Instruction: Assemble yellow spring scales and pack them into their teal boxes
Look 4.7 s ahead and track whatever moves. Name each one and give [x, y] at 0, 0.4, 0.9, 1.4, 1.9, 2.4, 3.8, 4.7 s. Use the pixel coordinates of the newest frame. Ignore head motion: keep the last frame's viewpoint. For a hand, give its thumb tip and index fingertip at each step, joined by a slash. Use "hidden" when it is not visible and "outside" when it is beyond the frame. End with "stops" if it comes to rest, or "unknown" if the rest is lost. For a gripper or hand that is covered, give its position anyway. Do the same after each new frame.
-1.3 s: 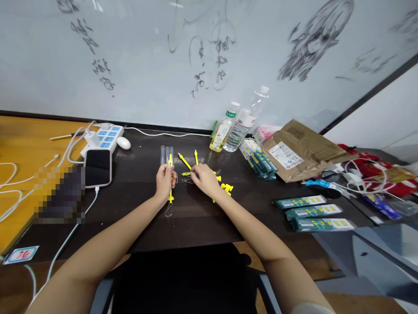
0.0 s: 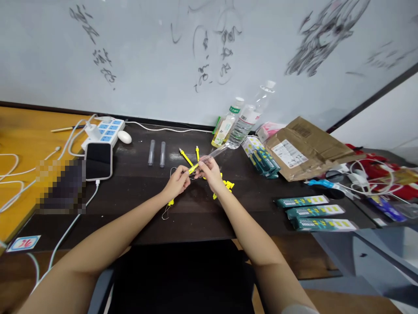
yellow spring scale rod with hook: [185, 178] [181, 182] [183, 184] [206, 164] [210, 163] [212, 164] [207, 161] [200, 165]
clear plastic tube: [213, 155] [202, 162] [202, 155] [236, 144] [233, 143] [235, 144] [218, 152] [219, 153]
left hand: [190, 171]/[189, 174] [179, 160]/[186, 164] [176, 161]/[186, 168] [196, 172]/[198, 181] [200, 178]/[199, 182] [201, 183]/[201, 177] [192, 175]/[193, 181] [192, 175]/[190, 176]
right hand: [199, 162]/[201, 161] [190, 170]/[190, 170] [184, 181]/[186, 174] [213, 157]/[217, 154] [215, 154]/[215, 156] [222, 151]/[221, 153] [199, 164]/[202, 165] [197, 168]/[199, 164]

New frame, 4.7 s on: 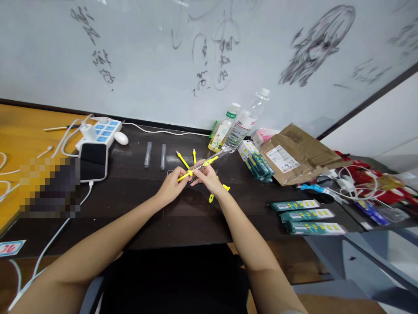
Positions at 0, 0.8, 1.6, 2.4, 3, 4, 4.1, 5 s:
clear plastic tube: [216, 157] [203, 163] [200, 167] [188, 166] [194, 169] [194, 171] stops
left hand: [188, 178]/[187, 179] [185, 169]/[187, 164] [192, 177]/[192, 172] [185, 172]/[185, 169] [189, 175]/[189, 171] stops
right hand: [194, 171]/[196, 167] [181, 181]/[185, 177] [216, 155]/[218, 158] [210, 186]/[211, 183] [219, 162]/[217, 162] [213, 165]/[212, 165] [215, 164]/[212, 165] [218, 175]/[218, 173]

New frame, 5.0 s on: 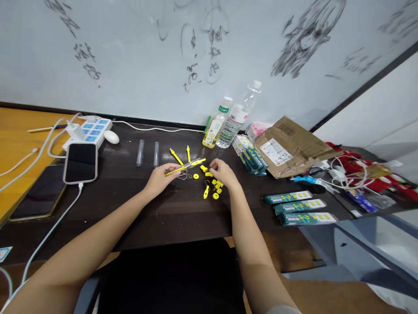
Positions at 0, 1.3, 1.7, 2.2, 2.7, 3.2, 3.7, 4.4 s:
yellow scale top cap: [208, 174] [210, 161] [211, 161] [210, 162] [208, 163] [206, 162] [205, 164] [201, 166]
right hand: [212, 171]/[212, 169] [214, 156]/[214, 159] [213, 156]/[211, 160] [213, 156]/[211, 161] [211, 158]/[210, 160] [209, 161]/[207, 158] [208, 160]/[207, 161] [204, 162]/[206, 165]

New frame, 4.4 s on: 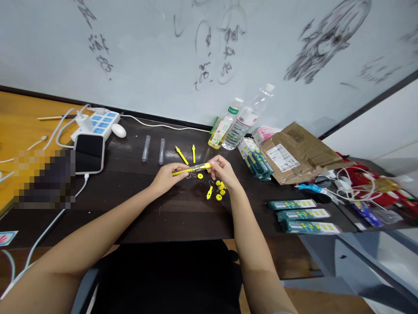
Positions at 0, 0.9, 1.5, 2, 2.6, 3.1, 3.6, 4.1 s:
yellow spring scale rod with hook: [189, 170] [187, 164] [186, 162] [187, 166] [189, 168] stops
yellow scale top cap: [207, 166] [206, 156] [203, 153] [207, 159] [210, 162] [209, 164] stops
small yellow adjusting nut: hidden hidden [220, 187] [217, 164] [215, 161] [215, 162] [215, 164] [215, 166]
left hand: [187, 174]/[189, 169] [185, 169]/[185, 165] [183, 167]/[182, 163] [185, 170]/[185, 166] [186, 172]/[187, 168] stops
right hand: [211, 162]/[211, 165] [213, 162]/[212, 161] [216, 183]/[221, 182] [216, 166]/[220, 168] [213, 164]/[215, 162] [215, 163]/[217, 160] [216, 163]/[216, 162] [215, 161]/[218, 166]

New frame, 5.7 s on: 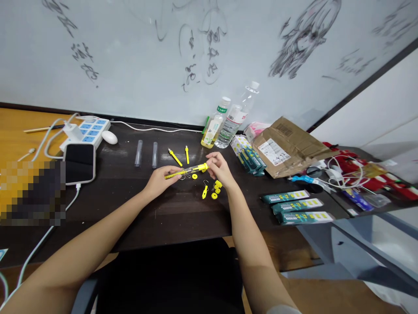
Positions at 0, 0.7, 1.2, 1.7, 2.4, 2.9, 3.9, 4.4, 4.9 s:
right hand: [207, 162]/[208, 159] [207, 160]/[211, 168] [206, 160]/[211, 171] [209, 160]/[207, 163] [208, 158]/[215, 177] [205, 161]/[209, 169] [207, 159]/[210, 170] [207, 159]/[212, 173] [205, 160]/[206, 169]

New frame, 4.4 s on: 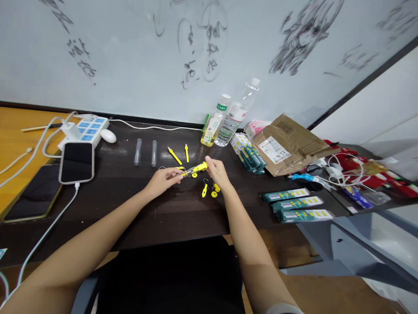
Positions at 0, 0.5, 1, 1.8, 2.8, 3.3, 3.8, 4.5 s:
yellow spring scale rod with hook: [185, 173] [185, 173] [185, 174] [186, 172] [195, 171] [195, 169] [204, 169] [203, 171]
clear plastic tube: [187, 172] [187, 172] [187, 173] [190, 170] [202, 165] [202, 163] [210, 164] [208, 166]
yellow scale top cap: [202, 166] [202, 165] [202, 166] [204, 161] [216, 152] [216, 152] [223, 151] [222, 152]
small yellow adjusting nut: hidden hidden hidden [208, 158] [221, 149] [220, 148] [228, 148] [226, 149]
left hand: [183, 177]/[184, 175] [182, 176]/[183, 174] [183, 177]/[184, 176] [183, 173]/[184, 174] [187, 182]/[186, 184] [186, 181]/[188, 178] [185, 178]/[189, 171] [192, 192]/[191, 195]
right hand: [207, 157]/[212, 171] [205, 158]/[206, 168] [206, 158]/[205, 168] [205, 161]/[203, 158] [216, 154]/[215, 149] [211, 153]/[207, 151] [224, 148]/[215, 150] [224, 148]/[214, 150]

